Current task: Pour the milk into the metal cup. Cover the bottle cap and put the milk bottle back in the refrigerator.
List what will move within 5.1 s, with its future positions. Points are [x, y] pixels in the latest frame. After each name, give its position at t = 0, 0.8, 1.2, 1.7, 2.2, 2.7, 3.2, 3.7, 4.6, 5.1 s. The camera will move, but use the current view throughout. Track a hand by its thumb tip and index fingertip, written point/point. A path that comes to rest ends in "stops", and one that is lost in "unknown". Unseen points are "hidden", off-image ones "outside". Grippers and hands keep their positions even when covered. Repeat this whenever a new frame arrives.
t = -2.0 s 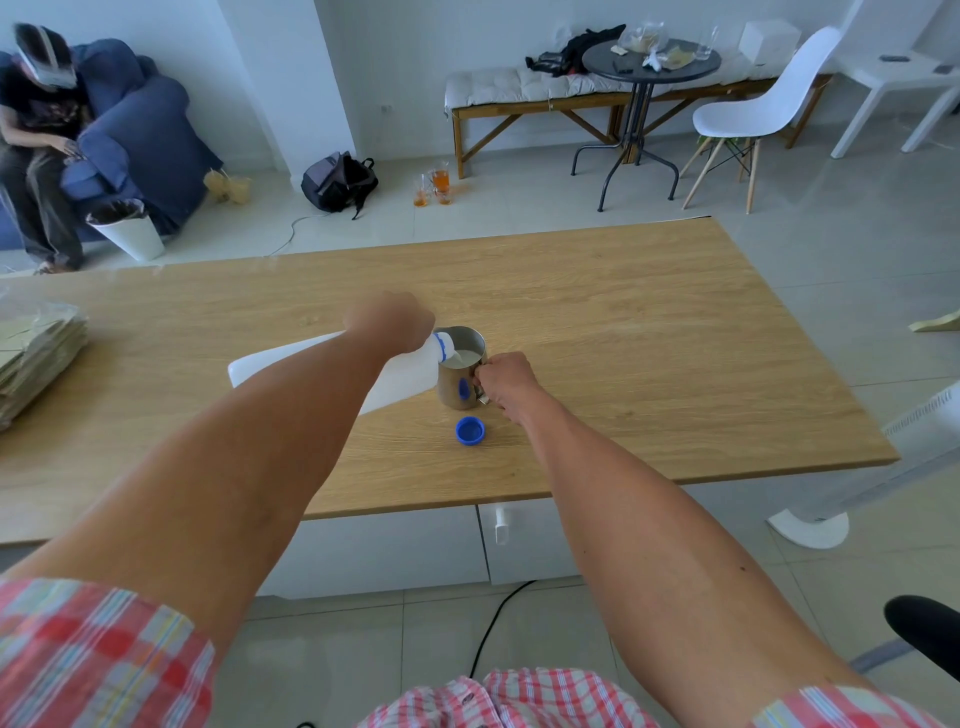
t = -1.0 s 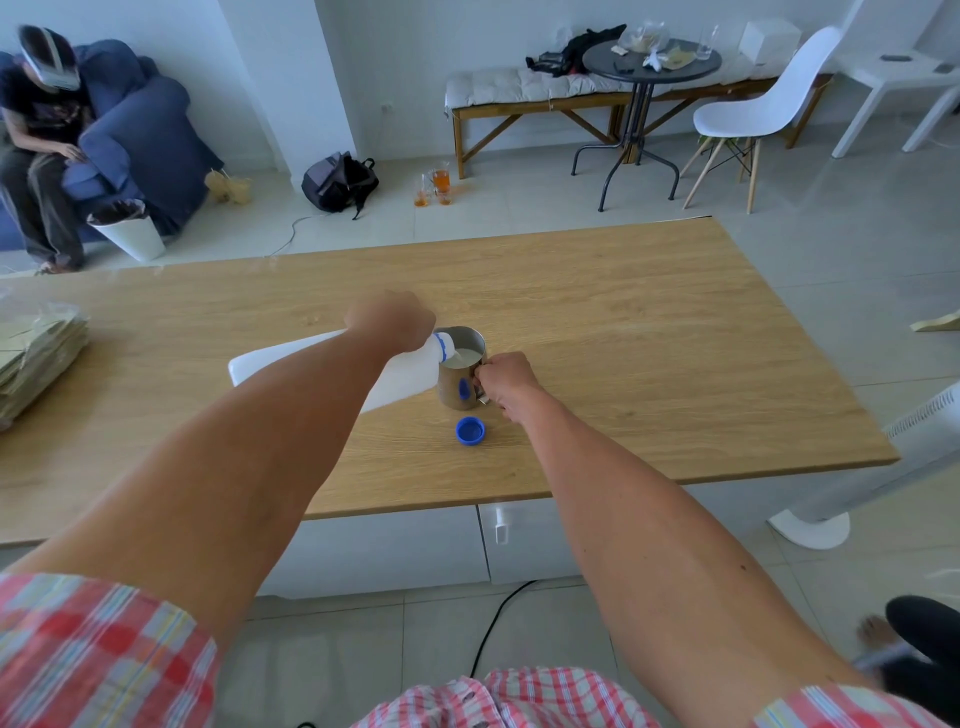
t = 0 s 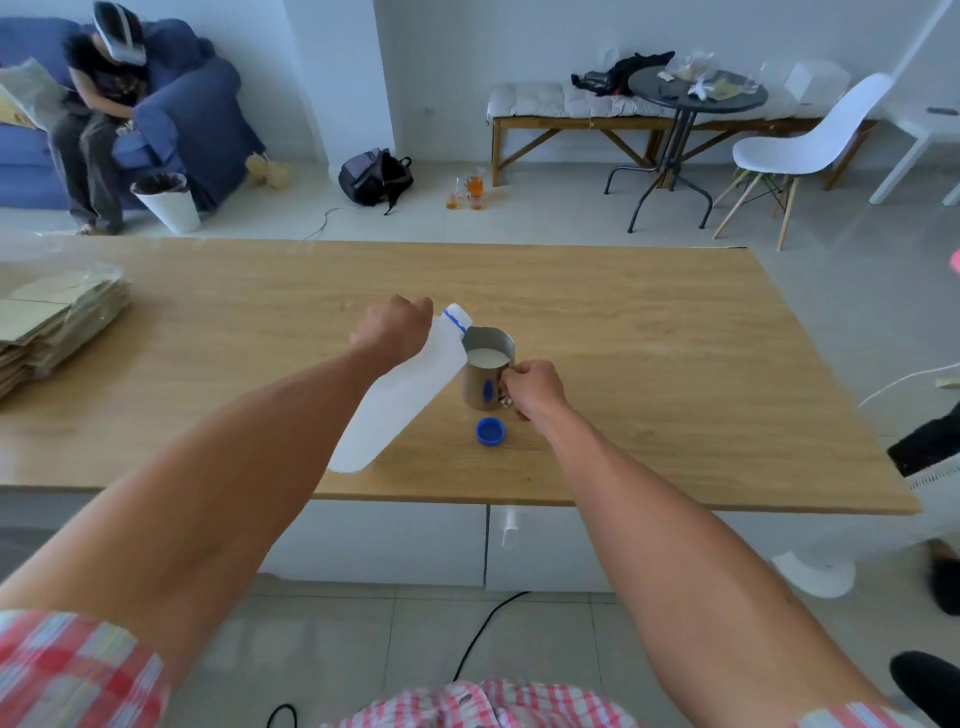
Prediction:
white plastic milk bottle: [393, 393] [395, 358] [391, 363] [390, 367] [392, 366] [407, 361] [397, 366] [397, 369] [381, 375] [373, 381]
blue bottle cap: [489, 431] [488, 429] [482, 409] [383, 274] [377, 289] [389, 282] [369, 286] [372, 285] [366, 296] [354, 292]
left hand: [410, 310]/[405, 334] [354, 330]/[358, 355] [347, 332]/[357, 361] [346, 333]/[347, 355] [349, 337]/[342, 352] [363, 328]/[364, 347] [347, 340]/[348, 359] [347, 342]/[349, 361] [327, 344]/[328, 371] [311, 344]/[305, 373]
right hand: [514, 376]/[506, 387] [475, 431]/[499, 428] [467, 410]/[465, 396] [370, 290]/[400, 281] [400, 305]/[356, 291] [370, 286]/[406, 267] [353, 281]/[404, 294] [358, 278]/[404, 299] [429, 339]/[400, 355] [420, 371]/[392, 384]

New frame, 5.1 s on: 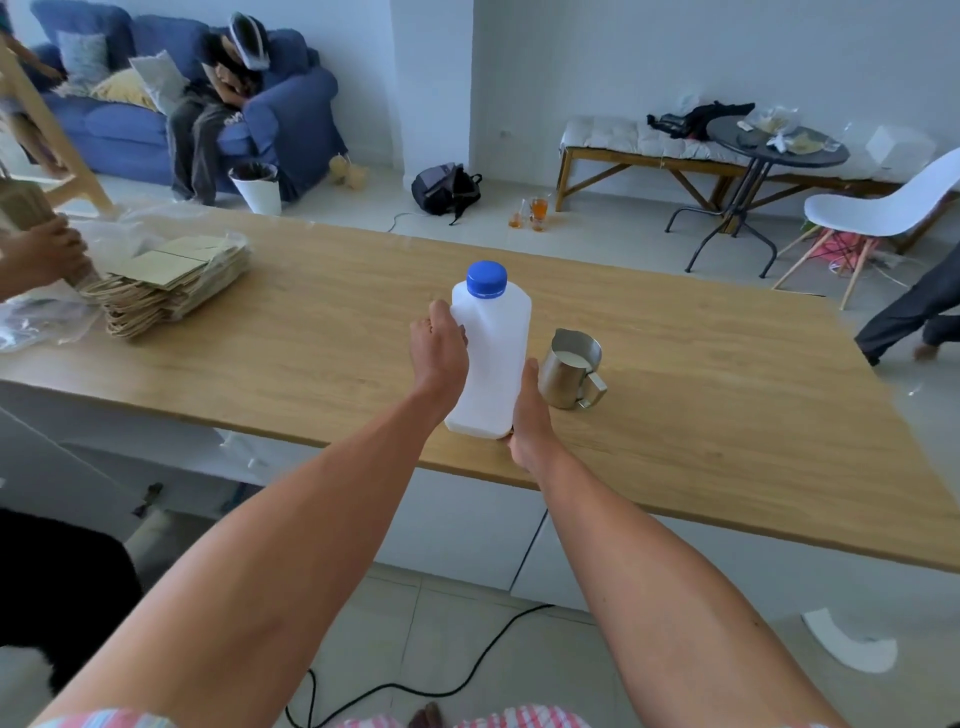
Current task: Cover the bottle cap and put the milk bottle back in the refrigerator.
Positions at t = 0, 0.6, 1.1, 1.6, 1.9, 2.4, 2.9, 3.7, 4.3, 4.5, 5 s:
white plastic milk bottle: [487, 359] [408, 405] [96, 642] hidden hidden hidden hidden hidden hidden hidden hidden
blue bottle cap: [486, 278] [368, 326] outside hidden hidden hidden hidden hidden hidden hidden hidden
left hand: [448, 317]/[446, 339] [356, 383]/[380, 416] outside/[15, 703] unknown
right hand: [524, 358]/[494, 367] [434, 393]/[415, 423] [156, 557]/[135, 613] outside unknown

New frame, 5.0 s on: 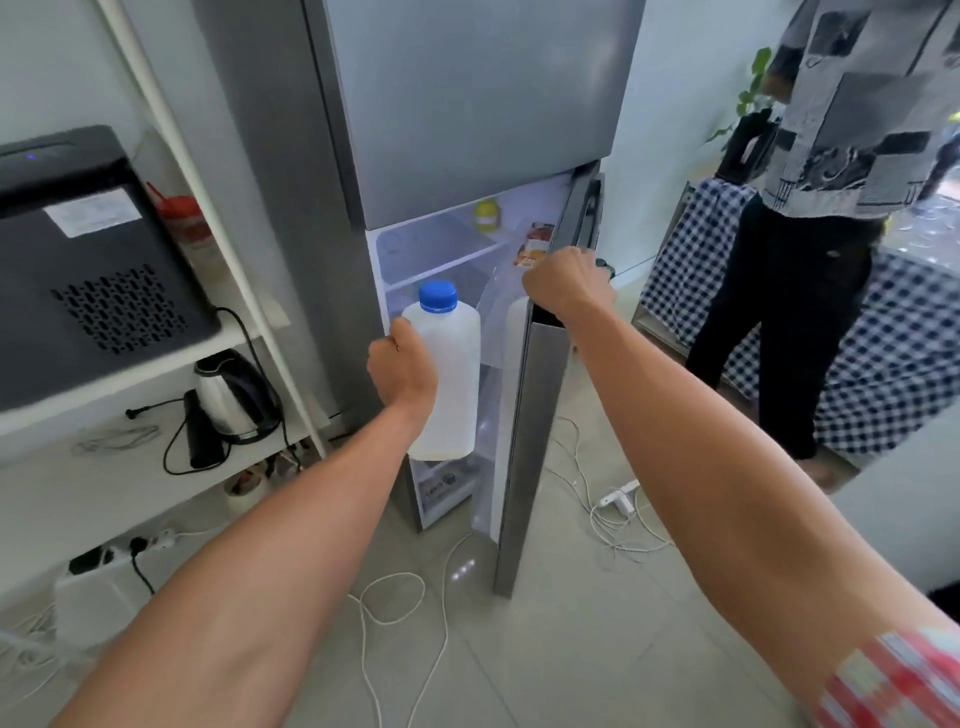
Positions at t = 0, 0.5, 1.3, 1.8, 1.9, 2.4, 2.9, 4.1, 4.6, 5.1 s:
white plastic milk bottle: [446, 380] [534, 390] [570, 398] [594, 406] [595, 408] [582, 409] [582, 409] hidden hidden hidden
blue bottle cap: [438, 296] [505, 325] [534, 366] [592, 365] [597, 366] [591, 364] [591, 364] hidden hidden hidden
gray lower refrigerator door: [540, 383] [633, 394] [656, 357] [650, 354] [650, 355] [640, 364] [569, 381] [551, 323] [537, 320] [529, 318]
left hand: [401, 327]/[418, 353] [473, 347]/[495, 351] [524, 392]/[538, 397] [564, 394]/[578, 398] [569, 398]/[582, 399] [543, 369]/[554, 381] [494, 332]/[507, 346] [463, 274]/[436, 249] [439, 256]/[409, 236] [431, 256]/[406, 235]
right hand: [546, 279]/[567, 265] [688, 292]/[684, 301] [720, 280]/[718, 275] [702, 283]/[706, 272] [700, 285]/[705, 272] [688, 285]/[694, 273] [580, 281]/[591, 284] [485, 268]/[482, 230] [476, 266]/[464, 218] [472, 267]/[460, 217]

